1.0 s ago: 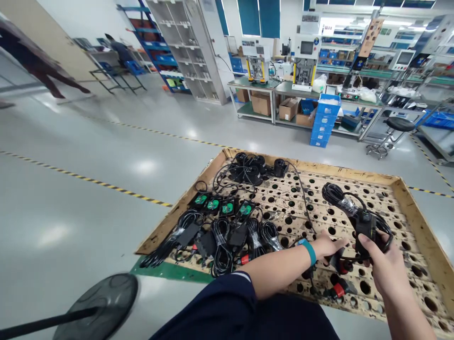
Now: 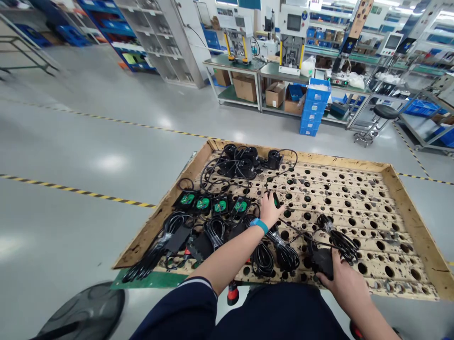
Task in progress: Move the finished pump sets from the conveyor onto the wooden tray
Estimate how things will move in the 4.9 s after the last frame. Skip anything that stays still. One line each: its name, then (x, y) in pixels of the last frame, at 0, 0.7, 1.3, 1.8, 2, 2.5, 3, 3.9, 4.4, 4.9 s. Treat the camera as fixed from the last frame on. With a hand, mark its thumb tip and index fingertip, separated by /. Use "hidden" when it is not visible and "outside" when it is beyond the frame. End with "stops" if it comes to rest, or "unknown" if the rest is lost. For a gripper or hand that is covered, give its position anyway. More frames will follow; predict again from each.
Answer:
black pump set with coiled cable and adapter: (332, 241) (302, 220) (311, 222) (316, 217) (313, 228) (307, 239) (308, 255) (302, 244) (306, 238) (302, 230)
left hand: (283, 205)/(274, 193) (267, 209)/(265, 195) (293, 222)/(293, 215) (299, 210)/(302, 207) (303, 211)/(310, 213) (294, 226)/(302, 224) (303, 248)/(307, 248) (240, 220)/(243, 222) (253, 214)/(254, 215) (232, 213)/(245, 196)
right hand: (324, 270)/(333, 249) (357, 258)/(356, 238) (335, 266)/(343, 255) (295, 258)/(300, 240) (267, 269)/(269, 240) (320, 287)/(331, 276) (329, 248)/(334, 250) (324, 247)/(340, 240) (319, 229)/(320, 224) (305, 203)/(311, 198)

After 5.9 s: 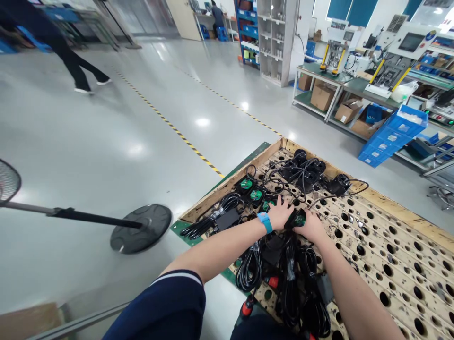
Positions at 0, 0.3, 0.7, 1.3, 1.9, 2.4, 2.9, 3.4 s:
black pump set with coiled cable and adapter: (301, 221) (299, 219) (361, 305) (362, 312) outside (351, 337) (338, 319) (335, 322)
left hand: (285, 229)/(298, 207) (290, 222)/(301, 205) (305, 235)/(313, 221) (333, 300)/(338, 276) (349, 326)/(353, 329) unknown
right hand: (295, 229)/(303, 211) (296, 226)/(304, 209) (391, 303)/(394, 294) outside outside outside outside/(381, 321) (351, 324)/(370, 314)

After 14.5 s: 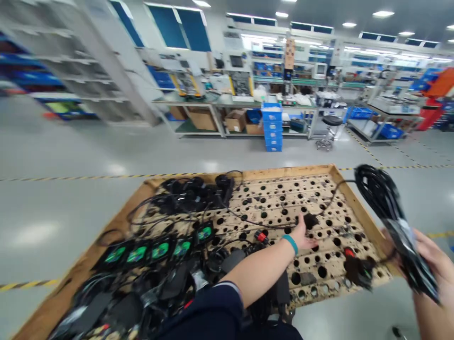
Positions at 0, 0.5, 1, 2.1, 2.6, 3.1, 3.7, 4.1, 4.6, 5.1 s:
black pump set with coiled cable and adapter: hidden (317, 282) (296, 256) (279, 243) (302, 283) (316, 238) (295, 244) (285, 236) (284, 246) (289, 252)

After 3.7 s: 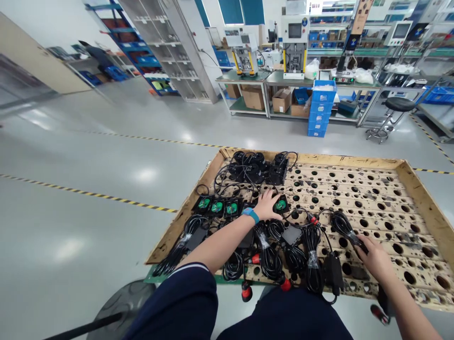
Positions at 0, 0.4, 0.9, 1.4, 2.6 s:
black pump set with coiled cable and adapter: (351, 236) (342, 226) (342, 235) (348, 243) (362, 265)
left hand: (281, 217)/(279, 194) (236, 226)/(253, 202) (241, 216)/(250, 196) (258, 216)/(265, 198) (355, 246)/(369, 251)
right hand: (358, 246)/(356, 238) (305, 216)/(307, 205) (275, 219)/(264, 193) (264, 221)/(263, 197) (394, 319)/(404, 311)

